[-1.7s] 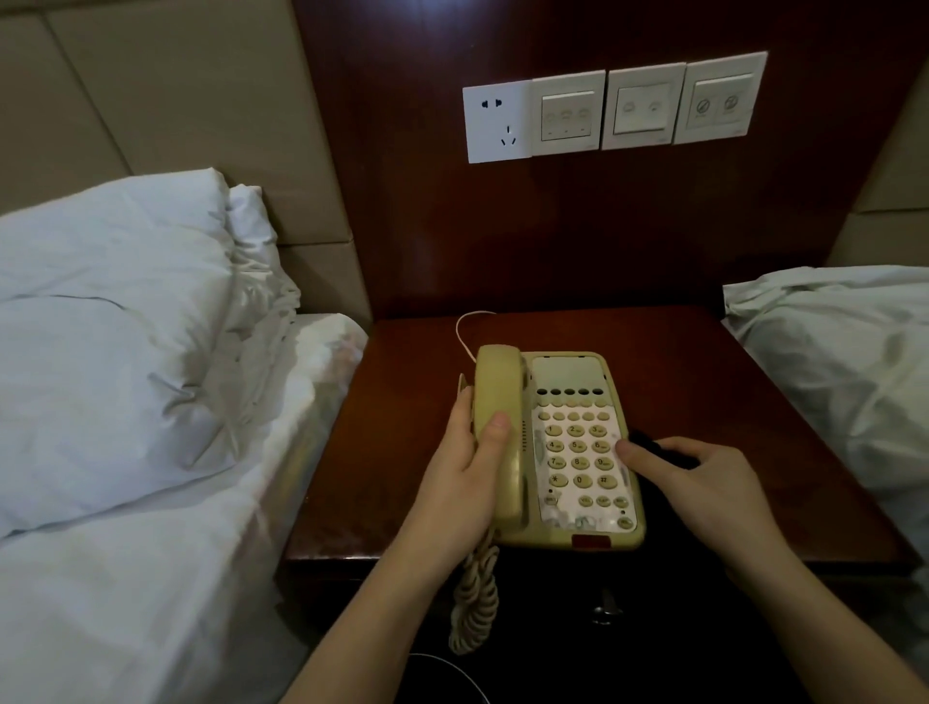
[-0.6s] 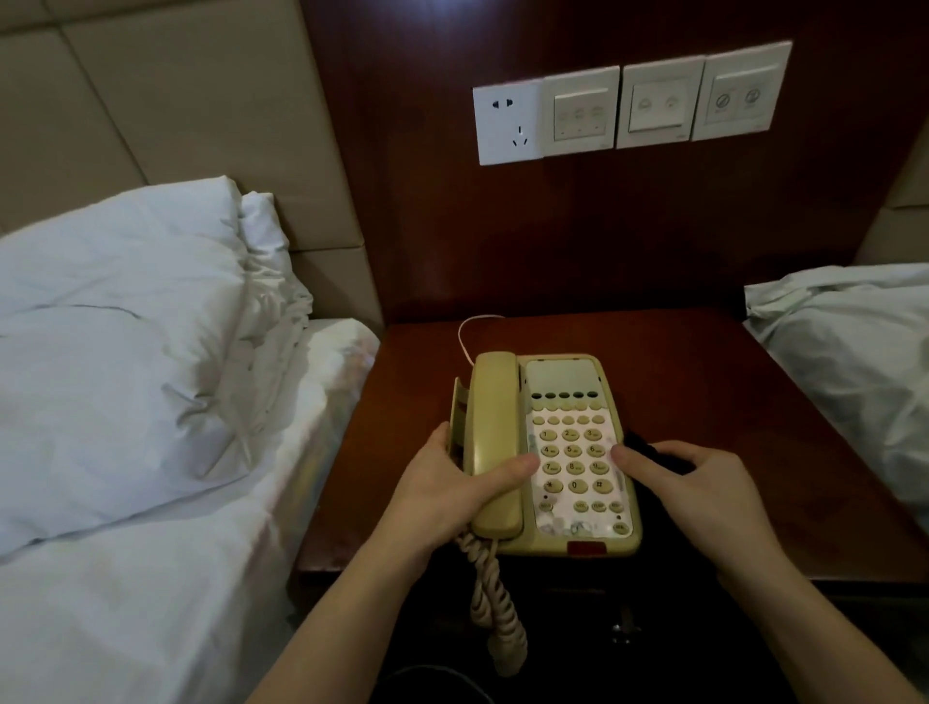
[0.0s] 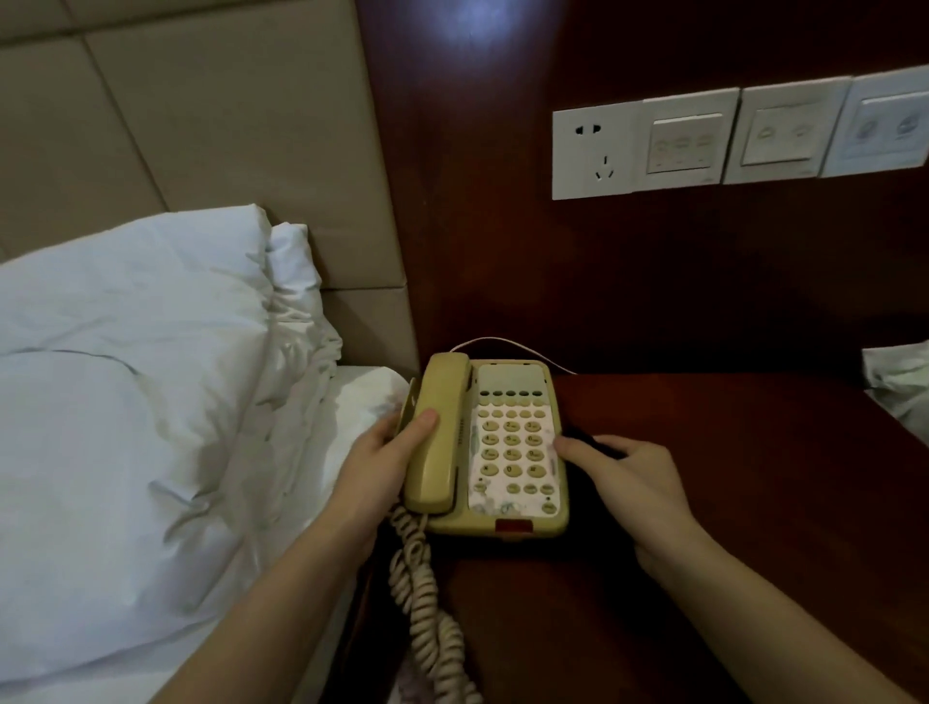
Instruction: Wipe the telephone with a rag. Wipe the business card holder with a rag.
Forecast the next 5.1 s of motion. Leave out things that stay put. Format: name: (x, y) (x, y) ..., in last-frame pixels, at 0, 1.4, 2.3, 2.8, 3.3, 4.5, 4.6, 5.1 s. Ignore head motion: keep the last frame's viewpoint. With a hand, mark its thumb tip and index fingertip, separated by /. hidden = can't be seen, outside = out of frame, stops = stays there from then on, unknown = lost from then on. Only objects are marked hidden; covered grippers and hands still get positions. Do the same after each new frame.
black rag: (595, 453) (764, 641) hidden hidden hidden outside outside outside
left hand: (433, 410)/(432, 413) (604, 604)/(619, 583) outside outside unknown
right hand: (550, 439)/(580, 429) (688, 611)/(696, 581) unknown

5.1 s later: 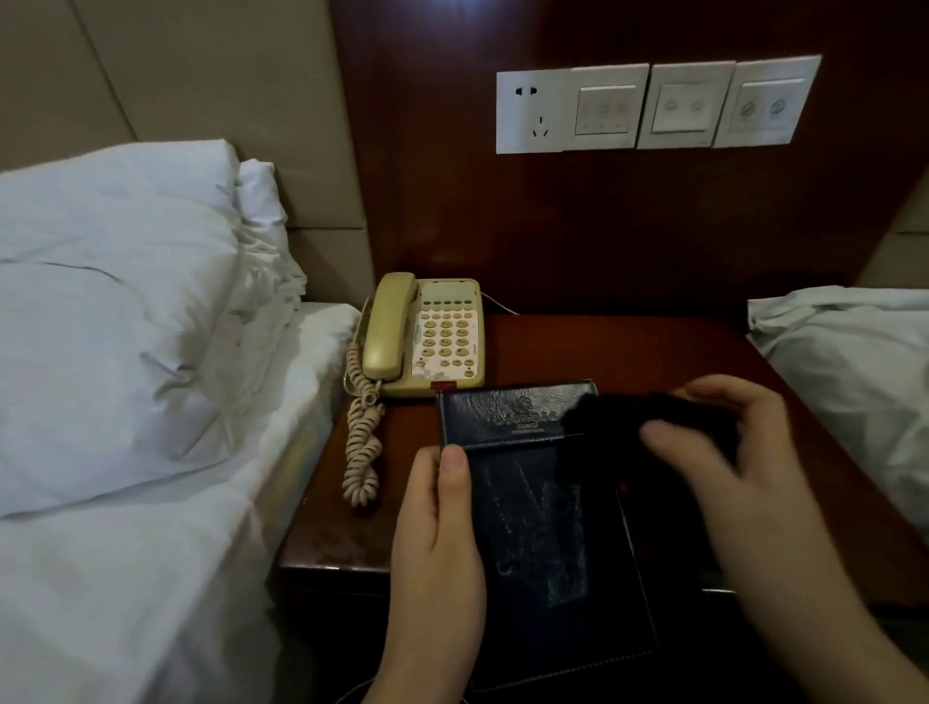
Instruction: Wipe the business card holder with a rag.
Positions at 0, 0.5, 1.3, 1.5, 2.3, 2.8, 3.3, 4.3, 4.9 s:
black rag: (639, 450) (528, 462) (543, 460) (623, 439) (612, 445) (622, 495) (505, 530) (511, 539) (592, 509)
dark leather business card holder: (540, 530) (539, 578) (566, 580) (546, 545) (569, 541) (537, 504) (520, 448) (511, 457) (486, 495)
left hand: (467, 443)/(491, 464) (480, 463)/(536, 468) (503, 469)/(539, 516) (464, 451)/(508, 510) (490, 440)/(547, 473) (474, 433)/(515, 425) (449, 423)/(500, 436) (441, 431)/(503, 443) (415, 434)/(476, 442)
right hand: (640, 424)/(674, 383) (512, 462)/(499, 434) (532, 461)/(515, 428) (607, 445)/(593, 407) (592, 458)/(580, 403) (596, 515)/(587, 440) (473, 548)/(462, 485) (478, 560)/(469, 494) (560, 514)/(559, 466)

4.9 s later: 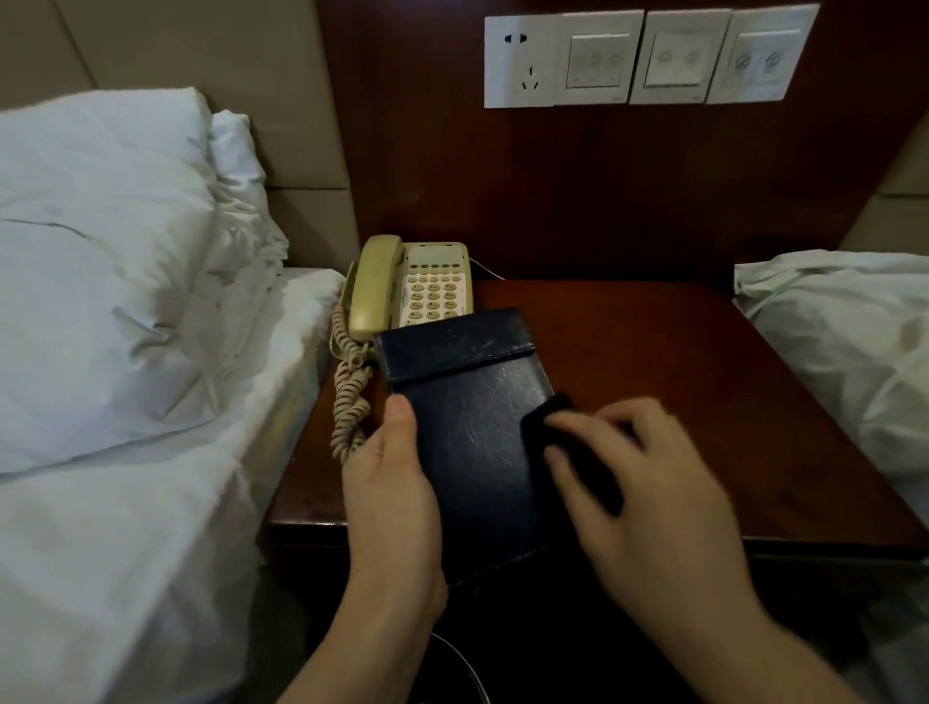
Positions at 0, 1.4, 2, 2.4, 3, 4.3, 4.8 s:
black rag: (581, 457) (667, 446) (702, 467) (686, 464) (639, 454) (559, 424) (606, 418)
dark leather business card holder: (476, 443) (552, 464) (561, 486) (552, 477) (520, 477) (491, 517) (512, 518)
left hand: (403, 388)/(466, 394) (524, 393)/(494, 346) (460, 345)/(472, 381) (416, 345)/(501, 358) (427, 368)/(493, 397) (424, 392)/(478, 430) (407, 387)/(465, 435)
right hand: (549, 463)/(548, 418) (611, 456)/(624, 412) (631, 483)/(640, 430) (621, 477)/(640, 433) (558, 434)/(579, 381) (518, 431)/(500, 386) (568, 418)/(549, 385)

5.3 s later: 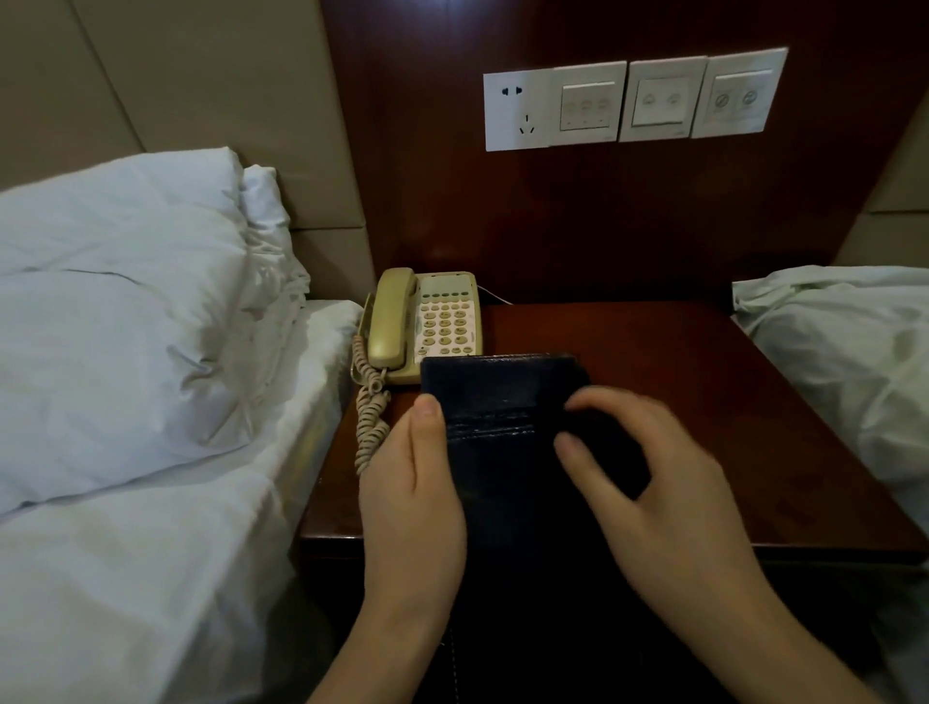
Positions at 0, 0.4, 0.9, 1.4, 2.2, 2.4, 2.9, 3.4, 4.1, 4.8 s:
black rag: (610, 450) (644, 440) (594, 416) (538, 465) (656, 414) (661, 452) (669, 470) (600, 496) (660, 497) (571, 441)
dark leather business card holder: (520, 508) (542, 475) (568, 505) (589, 372) (568, 492) (533, 478) (541, 494) (479, 403) (522, 504) (523, 537)
left hand: (424, 393)/(478, 431) (477, 407)/(521, 436) (533, 427)/(575, 450) (598, 519)/(559, 464) (485, 420)/(524, 463) (452, 409)/(509, 426) (492, 396)/(530, 421) (520, 385)/(454, 388) (435, 381)/(511, 401) (439, 376)/(507, 408)
right hand: (561, 439)/(559, 402) (595, 432)/(606, 413) (557, 401)/(546, 367) (504, 468)/(477, 436) (613, 410)/(609, 384) (612, 453)/(620, 415) (611, 476)/(627, 423) (536, 513)/(554, 452) (626, 428)/(608, 409) (553, 466)/(541, 394)

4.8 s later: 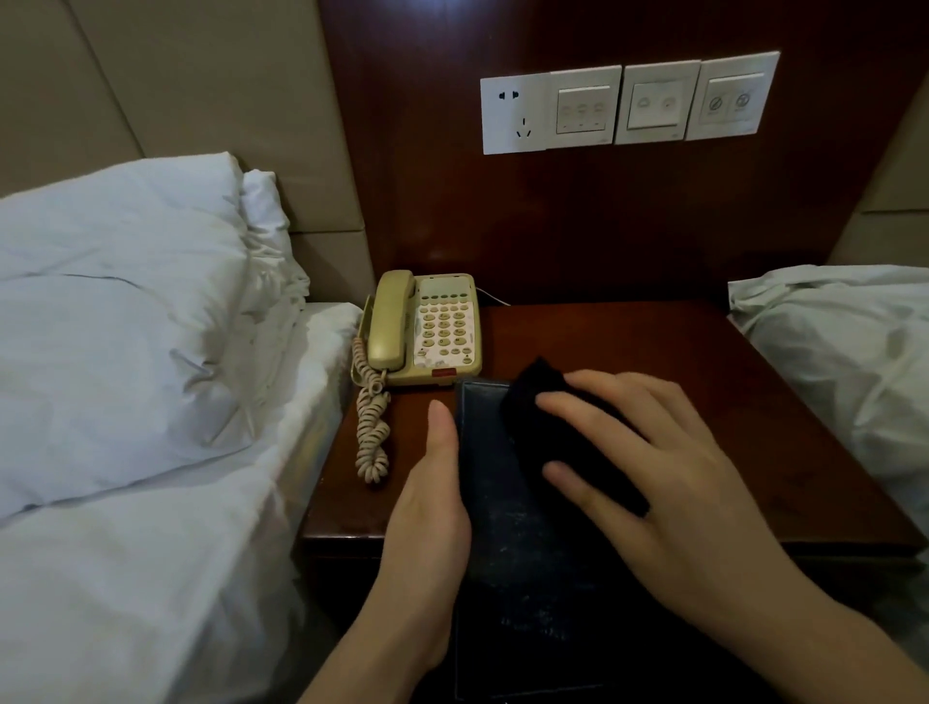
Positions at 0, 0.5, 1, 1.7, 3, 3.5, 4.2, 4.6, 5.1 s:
black rag: (569, 440) (627, 400) (589, 409) (597, 480) (512, 549) (518, 519) (527, 451) (569, 437) (633, 453)
dark leather business card holder: (523, 534) (559, 532) (542, 533) (514, 496) (515, 412) (528, 410) (524, 369) (506, 429) (503, 418)
left hand: (440, 377)/(507, 408) (456, 413)/(484, 396) (476, 403)/(523, 407) (459, 371)/(516, 391) (452, 384)/(520, 410) (476, 401)/(547, 434) (472, 404)/(541, 410) (463, 397)/(519, 408) (478, 387)/(493, 391)
right hand: (552, 464)/(539, 394) (603, 404)/(600, 367) (571, 423)/(556, 371) (570, 495)/(551, 451) (480, 561)/(473, 524) (491, 517)/(480, 480) (519, 453)/(503, 406) (556, 449)/(542, 403) (611, 455)/(605, 401)

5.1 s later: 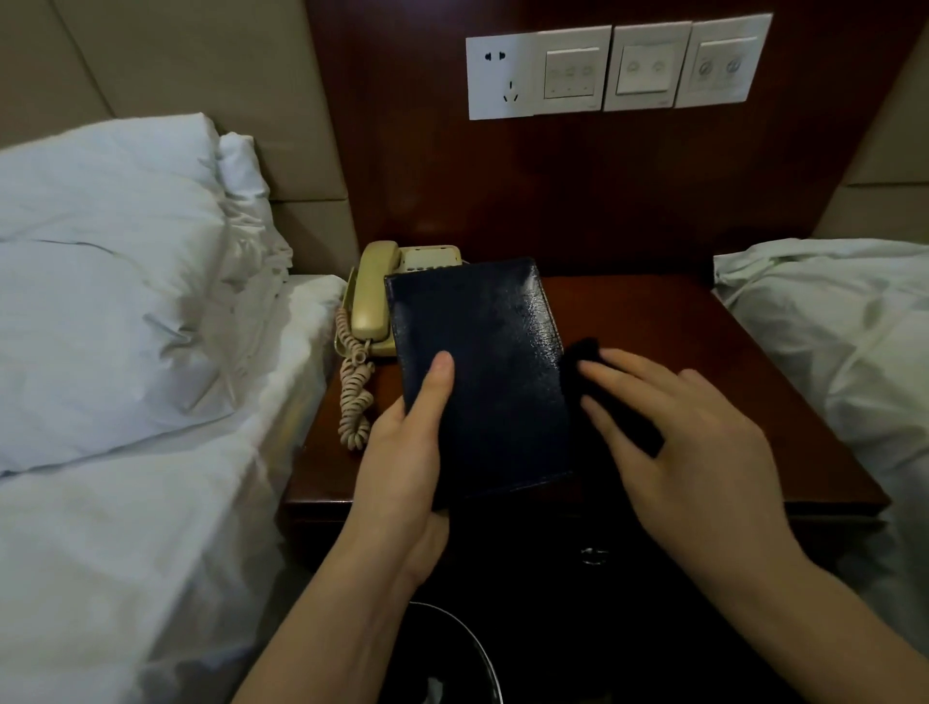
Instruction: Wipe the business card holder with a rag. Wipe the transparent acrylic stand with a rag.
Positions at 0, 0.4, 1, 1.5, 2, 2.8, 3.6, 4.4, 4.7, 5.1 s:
black rag: (610, 414) (636, 402) (623, 426) (597, 469) (555, 493) (698, 409) (785, 467) (748, 395) (752, 393) (782, 376)
dark leather business card holder: (482, 380) (511, 409) (523, 423) (492, 368) (490, 366) (563, 374) (646, 420) (692, 337) stops
left hand: (457, 348)/(473, 354) (497, 392)/(520, 391) (507, 399)/(530, 400) (493, 375)/(510, 372) (482, 375)/(508, 383) (648, 374)/(488, 307) (638, 368)/(638, 357) (675, 304)/(620, 273) (673, 307)/(627, 282) (681, 303)/(632, 281)
right hand: (588, 416)/(584, 364) (584, 359)/(575, 365) (600, 355)/(587, 370) (577, 407)/(556, 404) (513, 441)/(509, 435) (646, 390)/(629, 383) (750, 422)/(750, 409) (734, 352)/(741, 352) (738, 343)/(741, 344) (768, 322)/(769, 326)

